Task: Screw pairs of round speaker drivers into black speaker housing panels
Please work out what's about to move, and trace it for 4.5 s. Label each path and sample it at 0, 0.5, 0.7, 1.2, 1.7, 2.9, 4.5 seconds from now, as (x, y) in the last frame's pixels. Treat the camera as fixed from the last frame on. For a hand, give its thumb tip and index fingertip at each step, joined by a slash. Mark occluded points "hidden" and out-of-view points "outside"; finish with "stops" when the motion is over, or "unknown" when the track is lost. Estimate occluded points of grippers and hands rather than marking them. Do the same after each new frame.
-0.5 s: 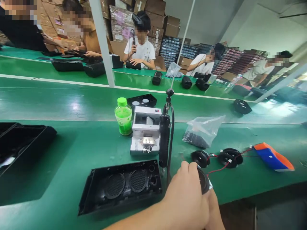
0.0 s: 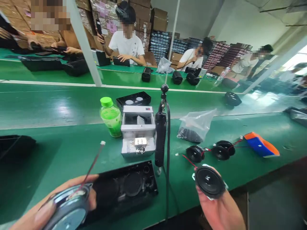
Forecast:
round speaker driver with red wire: (149, 191) (42, 229) (42, 217) (95, 209) (115, 194) hidden (106, 197)
round speaker driver with red wire: (209, 181) (141, 204) (133, 197) (136, 187) (143, 190) (138, 198) (131, 185)
right hand: (219, 181)/(208, 171) (145, 214)/(139, 201) (142, 204)/(131, 205) (144, 193)/(136, 173) (150, 199)/(147, 178) (149, 204)/(137, 189) (166, 142)/(169, 129)

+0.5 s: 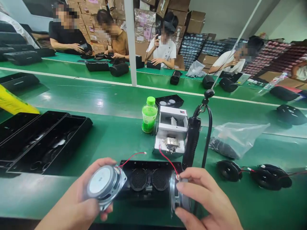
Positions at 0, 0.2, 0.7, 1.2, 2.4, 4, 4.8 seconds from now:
black electric screwdriver: (191, 144) (191, 144) (191, 144) (191, 144) (191, 144) (193, 140) (202, 128)
round speaker driver with red wire: (106, 184) (104, 176) (134, 185) (143, 180) hidden (138, 179) (132, 172)
round speaker driver with red wire: (180, 195) (171, 186) (174, 179) (180, 184) (176, 189) (160, 176) (160, 176)
left hand: (114, 193)/(112, 165) (116, 183)/(112, 165) (122, 190)/(141, 175) (131, 180)/(136, 180) (142, 178)/(147, 182) (127, 178)/(136, 180) (153, 182)/(158, 177)
right hand: (182, 205)/(180, 191) (178, 196)/(170, 192) (179, 186)/(174, 166) (185, 194)/(184, 173) (184, 198)/(175, 180) (200, 146)/(204, 133) (252, 118)/(222, 110)

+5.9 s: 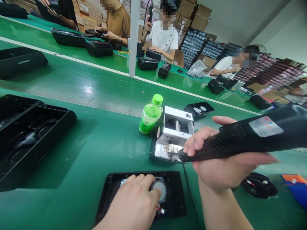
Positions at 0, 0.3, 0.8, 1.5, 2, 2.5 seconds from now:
black electric screwdriver: hidden hidden (239, 163) (207, 155) (200, 165) (214, 203)
left hand: (148, 199)/(156, 198) (146, 198)/(157, 197) (148, 196)/(161, 186) (150, 198)/(160, 191) (150, 200)/(159, 192) (156, 199)/(159, 191)

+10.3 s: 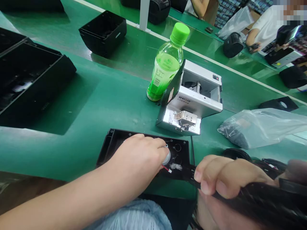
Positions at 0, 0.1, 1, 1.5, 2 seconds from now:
black electric screwdriver: (254, 198) (256, 202) outside hidden (306, 150)
left hand: (159, 162)/(165, 156) (159, 163)/(165, 157) (158, 164)/(165, 158) (155, 162)/(164, 158) (152, 164)/(165, 158)

